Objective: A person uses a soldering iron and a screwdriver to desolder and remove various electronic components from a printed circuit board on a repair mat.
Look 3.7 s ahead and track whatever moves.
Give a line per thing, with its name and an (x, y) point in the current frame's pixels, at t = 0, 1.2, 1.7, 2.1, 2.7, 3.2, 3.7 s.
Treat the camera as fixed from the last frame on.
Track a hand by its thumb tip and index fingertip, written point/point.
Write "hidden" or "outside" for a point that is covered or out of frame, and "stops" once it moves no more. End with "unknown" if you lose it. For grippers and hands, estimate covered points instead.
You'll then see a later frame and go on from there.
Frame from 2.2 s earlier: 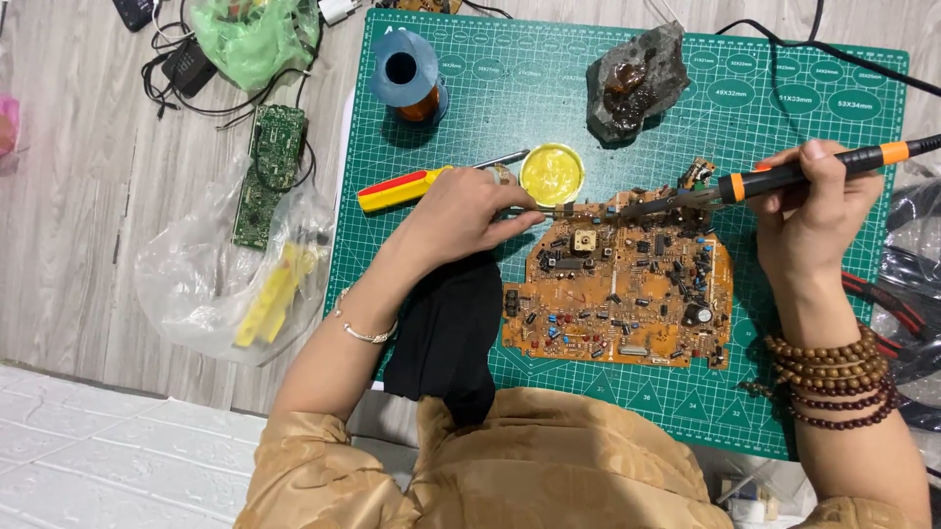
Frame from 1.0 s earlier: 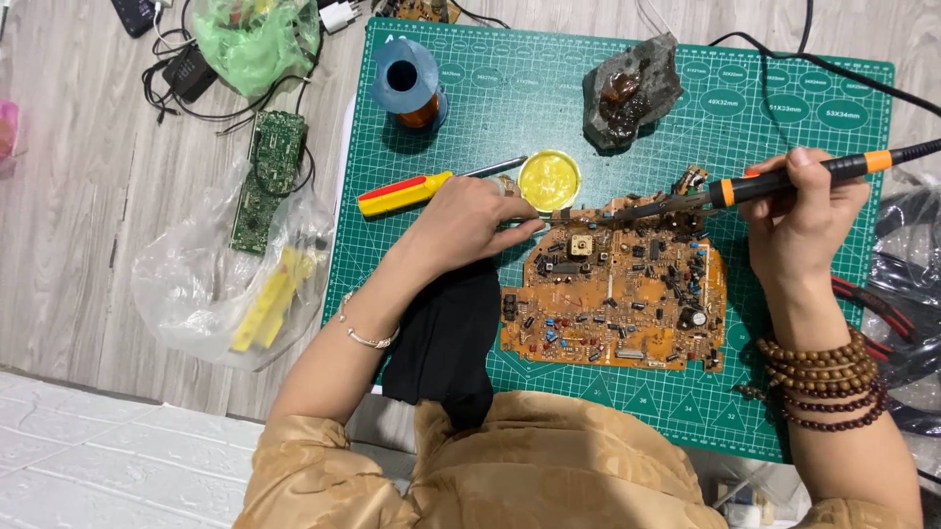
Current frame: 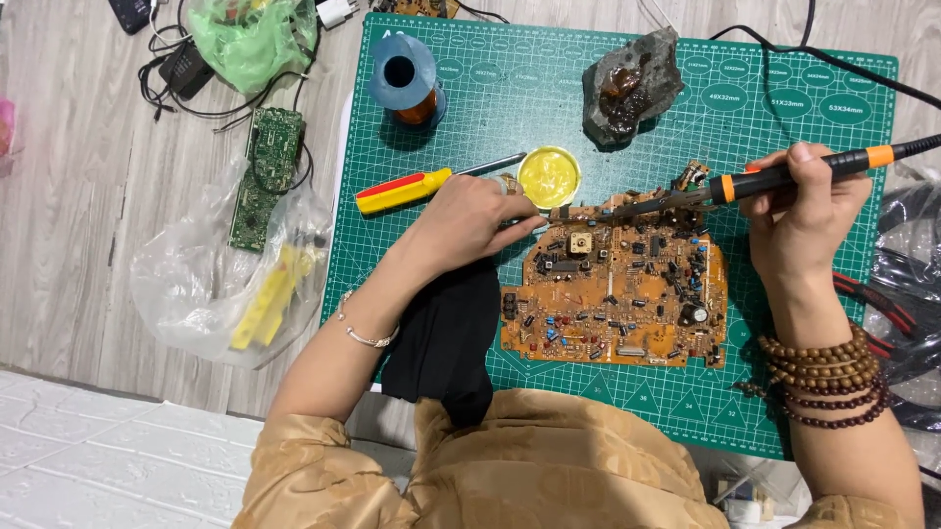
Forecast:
black and orange soldering iron: (748, 184) (746, 182) (742, 185) (730, 188) (739, 195) stops
left hand: (535, 218)/(523, 218) (534, 217)/(518, 213) (532, 217)/(516, 214) (534, 217)/(515, 217) (534, 219)/(521, 215) (533, 214)/(525, 205) (525, 206)/(513, 198)
right hand: (798, 149)/(779, 176) (793, 150)/(774, 170) (792, 154)/(773, 173) (776, 157)/(755, 178) (794, 158)/(778, 183) stops

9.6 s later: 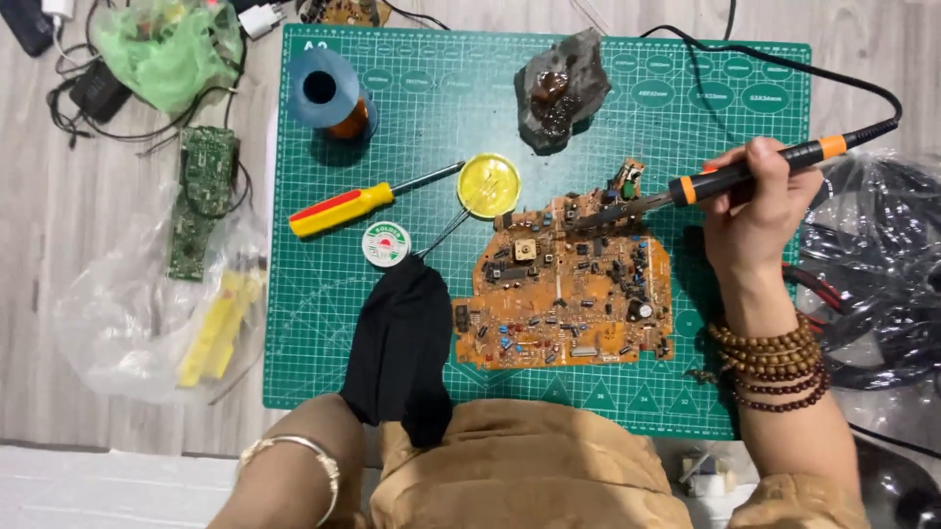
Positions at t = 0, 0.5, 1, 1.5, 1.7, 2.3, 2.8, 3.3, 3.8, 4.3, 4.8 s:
black and orange soldering iron: (707, 184) (704, 207) (701, 187) (688, 195) (691, 192) (692, 187) (693, 184) (693, 179) (688, 176) (689, 175) (697, 177)
thin metal tweezers: (443, 237) (443, 237) (443, 237) (450, 214) (453, 205) (489, 204) (513, 212) stops
right hand: (761, 148)/(741, 171) (760, 175)/(736, 199) (763, 154)/(738, 165) (744, 167)/(712, 183) (747, 163)/(714, 180) (752, 155)/(727, 170) (755, 156)/(724, 169) (755, 152)/(722, 165) (745, 146)/(716, 167) (742, 144)/(725, 163) (750, 146)/(734, 161)

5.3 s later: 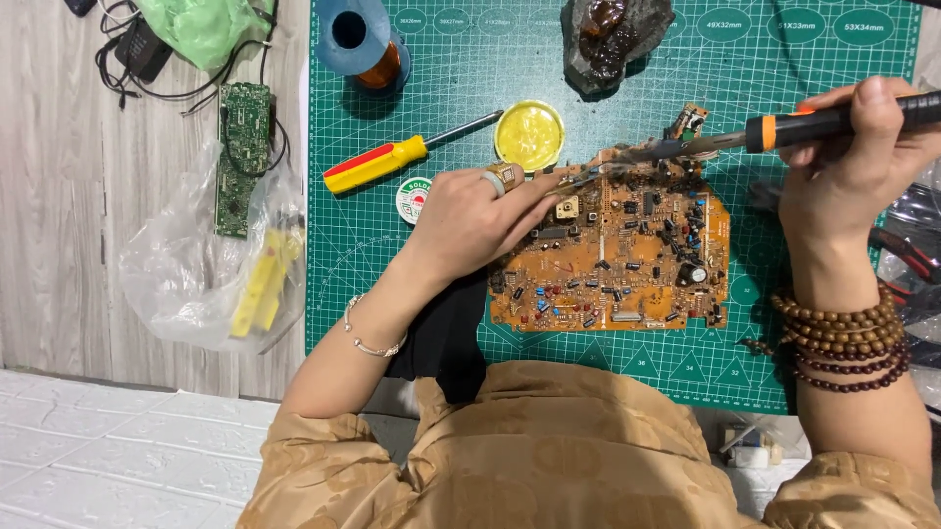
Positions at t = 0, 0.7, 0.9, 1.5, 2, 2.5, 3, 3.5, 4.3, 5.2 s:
black and orange soldering iron: (793, 128) (785, 135) (799, 126) (789, 128) (775, 136) (795, 131) (798, 123) (793, 127) (789, 122) (802, 116)
right hand: (875, 88)/(843, 109) (865, 83)/(825, 123) (888, 78)/(865, 106) (873, 79)/(845, 108) (854, 91)/(829, 117) (883, 85)/(866, 103) (879, 78)/(843, 110) (879, 80)/(849, 109) (875, 78)/(844, 107) (891, 68)/(857, 100)

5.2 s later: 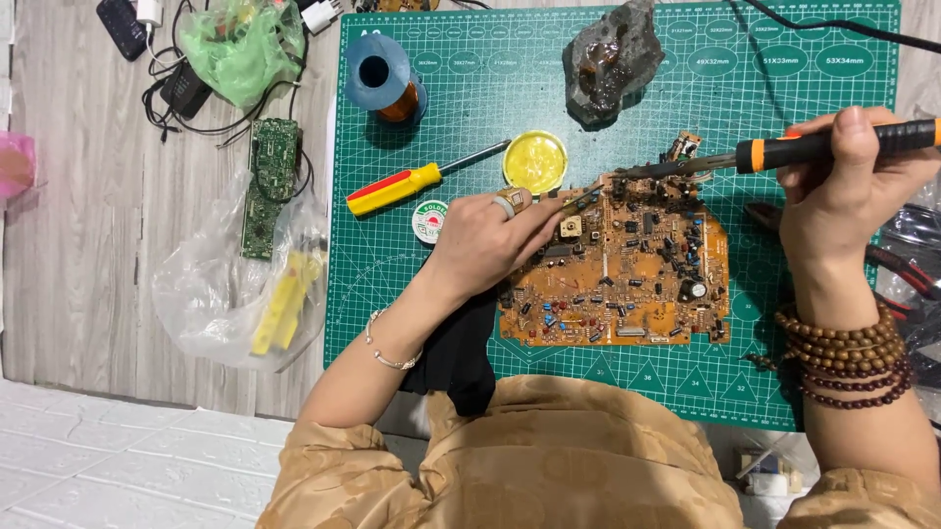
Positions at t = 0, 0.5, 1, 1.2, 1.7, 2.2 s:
right hand: (852, 110)/(827, 138) (834, 117)/(804, 146) (827, 116)/(797, 149) (834, 116)/(802, 147) (832, 114)/(798, 149) (850, 112)/(815, 148)

